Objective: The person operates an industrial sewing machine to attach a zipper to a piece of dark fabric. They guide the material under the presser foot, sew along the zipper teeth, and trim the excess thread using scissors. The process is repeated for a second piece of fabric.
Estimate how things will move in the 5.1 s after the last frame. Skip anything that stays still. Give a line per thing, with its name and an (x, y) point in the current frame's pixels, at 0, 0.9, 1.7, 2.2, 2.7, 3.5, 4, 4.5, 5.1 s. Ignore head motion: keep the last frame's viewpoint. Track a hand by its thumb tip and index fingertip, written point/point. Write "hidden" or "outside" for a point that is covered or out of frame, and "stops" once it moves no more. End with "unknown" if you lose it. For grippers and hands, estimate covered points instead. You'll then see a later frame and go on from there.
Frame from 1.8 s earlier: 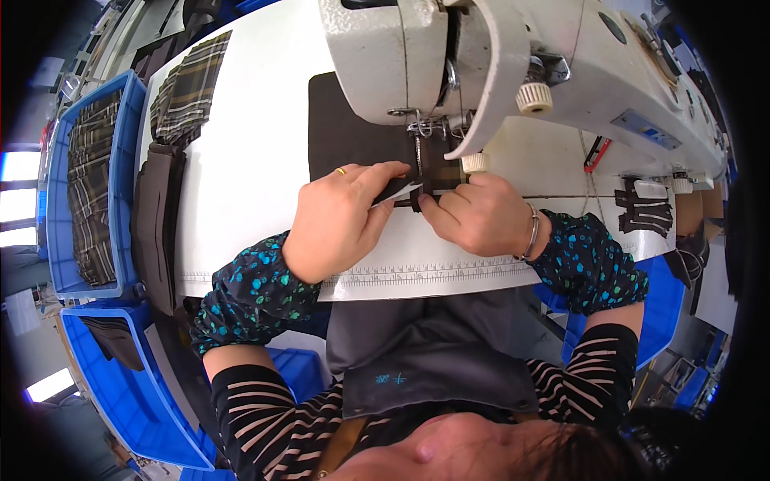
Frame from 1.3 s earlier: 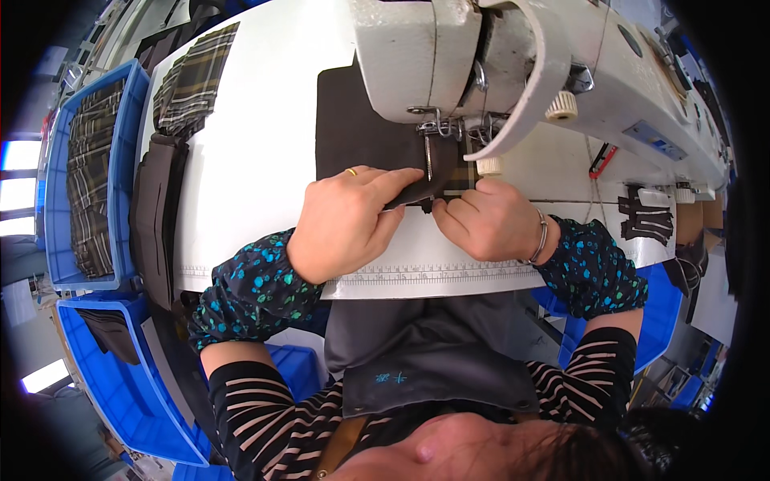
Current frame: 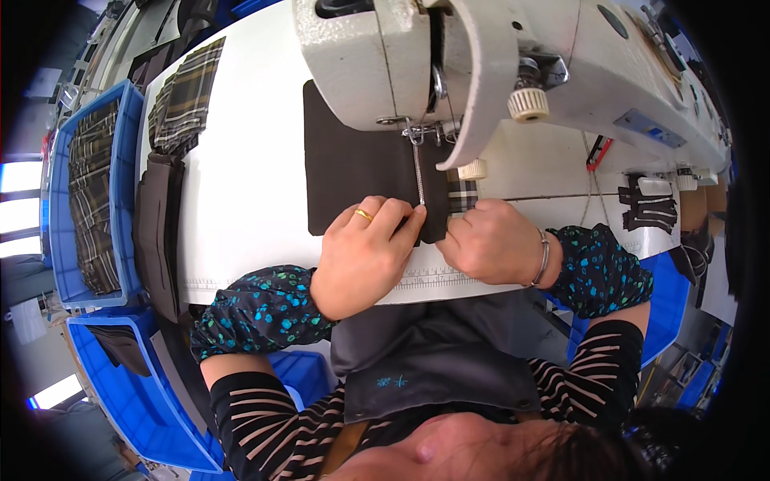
dark fabric panel with zipper and plaid lining: (375, 166) (373, 163) (375, 156) (373, 152) (376, 138) (369, 141) (369, 138) (350, 123) (349, 123)
left hand: (397, 243)/(421, 209) (418, 251)/(419, 208) (407, 212)/(412, 185) (409, 208)/(411, 170) (409, 185)/(409, 149) (413, 216)/(408, 175) (420, 218)/(409, 169) (420, 196)/(407, 149) (419, 195)/(408, 154)
right hand: (455, 249)/(462, 245) (453, 255)/(462, 251) (436, 231)/(427, 198) (436, 227)/(429, 194) (437, 203)/(427, 171) (439, 208)/(435, 185) (444, 206)/(437, 181) (442, 185)/(432, 161) (461, 152)/(461, 153)

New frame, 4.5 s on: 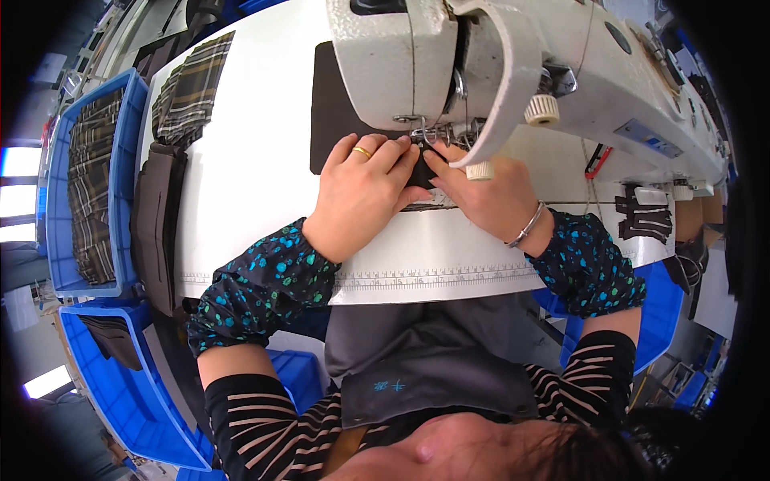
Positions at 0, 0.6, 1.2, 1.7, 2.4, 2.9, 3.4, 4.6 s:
dark fabric panel with zipper and plaid lining: (356, 123) (356, 123) (354, 124) (353, 124) (491, 135) (485, 150) (489, 148) (515, 143)
left hand: (422, 197)/(411, 151) (421, 196)/(412, 155) (418, 188)/(412, 150) (417, 184)/(411, 149) (399, 172)/(403, 150) (391, 168)/(400, 150) (433, 188)/(441, 171) (441, 168)/(468, 138)
right hand: (443, 187)/(434, 163) (464, 156)/(463, 157) (439, 175)/(453, 165) (442, 174)/(455, 164) (445, 174)/(442, 147) (506, 199)/(513, 183) (725, 174)/(723, 164) (442, 186)/(437, 152)

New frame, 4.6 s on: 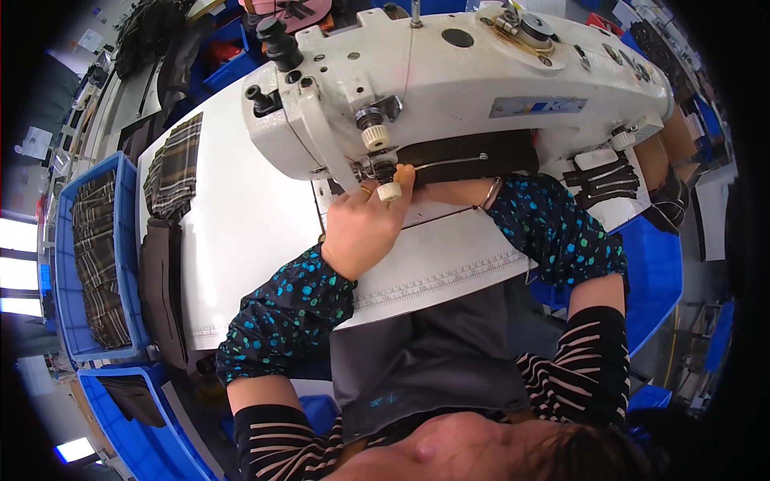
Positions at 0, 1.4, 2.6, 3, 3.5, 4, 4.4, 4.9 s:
dark fabric panel with zipper and plaid lining: (448, 161) (407, 177) (402, 167) stops
left hand: (389, 200)/(404, 169) (347, 234)/(342, 220) (338, 168)/(349, 157) (335, 167)/(347, 158) (308, 157)/(309, 133) (368, 215)/(367, 190) (367, 213)/(368, 190) (362, 213)/(366, 191)
right hand: (397, 215)/(388, 187) (401, 202)/(383, 187) (415, 187)/(398, 178) (410, 188)/(402, 175) (409, 214)/(393, 184) stops

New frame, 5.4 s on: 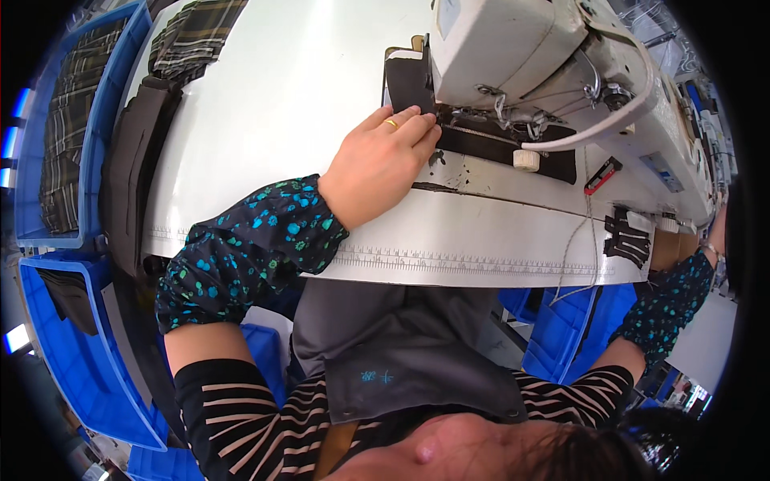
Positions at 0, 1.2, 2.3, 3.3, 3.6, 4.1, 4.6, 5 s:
dark fabric panel with zipper and plaid lining: (472, 135) (470, 134) (471, 137) (472, 138) (474, 134) (480, 127) (489, 129) (492, 130)
left hand: (420, 152)/(434, 129) (415, 151)/(436, 129) (410, 151)/(437, 127) (403, 154)/(435, 129) (393, 156)/(425, 132) (413, 151)/(426, 132) (413, 148)/(421, 133) (411, 146)/(419, 131)

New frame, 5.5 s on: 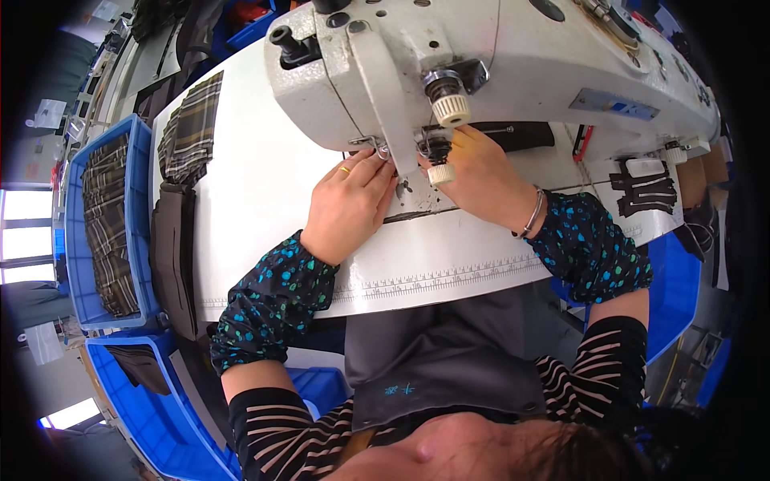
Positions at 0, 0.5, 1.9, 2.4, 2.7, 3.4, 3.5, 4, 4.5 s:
dark fabric panel with zipper and plaid lining: (455, 137) (454, 136) (454, 233) (447, 238) (452, 211) (443, 204) (445, 202) (463, 196) (458, 204)
left hand: (388, 178)/(391, 161) (387, 179)/(389, 158) (405, 223)/(394, 170) (402, 217)/(393, 167) (383, 239)/(379, 217) (409, 281)/(414, 266) (413, 282)/(413, 270) (427, 279)/(419, 278) (414, 295)/(410, 294)
right hand: (435, 173)/(429, 159) (446, 168)/(441, 153) (429, 225)/(420, 174) (428, 243)/(420, 174) (437, 305)/(417, 258) (474, 260)/(455, 214) (520, 204)/(506, 157) (491, 274)/(477, 257) (510, 287)/(507, 280)

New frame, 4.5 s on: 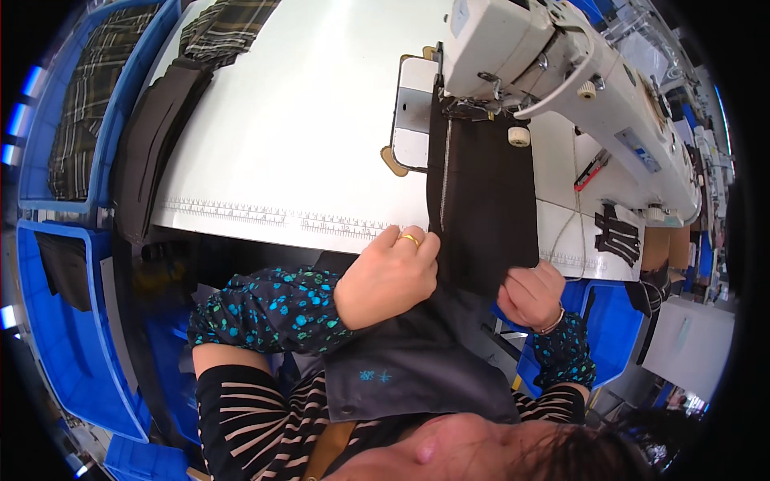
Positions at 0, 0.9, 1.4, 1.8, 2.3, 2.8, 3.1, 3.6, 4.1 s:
dark fabric panel with zipper and plaid lining: (481, 192) (472, 190) (470, 182) (466, 171) (465, 166) (474, 158) (472, 146) (471, 142) (467, 141)
left hand: (414, 266)/(409, 264) (410, 231)/(429, 179) (412, 231)/(431, 173) (421, 191)/(434, 137) (423, 183)/(435, 131) (424, 195)/(436, 159) (430, 168)/(439, 135) (435, 169)/(436, 139) (435, 162)/(435, 141)
right hand: (500, 284)/(502, 276) (434, 269)/(434, 238) (432, 243)/(449, 176) (437, 202)/(451, 145) (439, 196)/(452, 149) (437, 211)/(450, 167) (440, 189)/(450, 150) (446, 181)/(455, 138) (448, 176)/(456, 133)

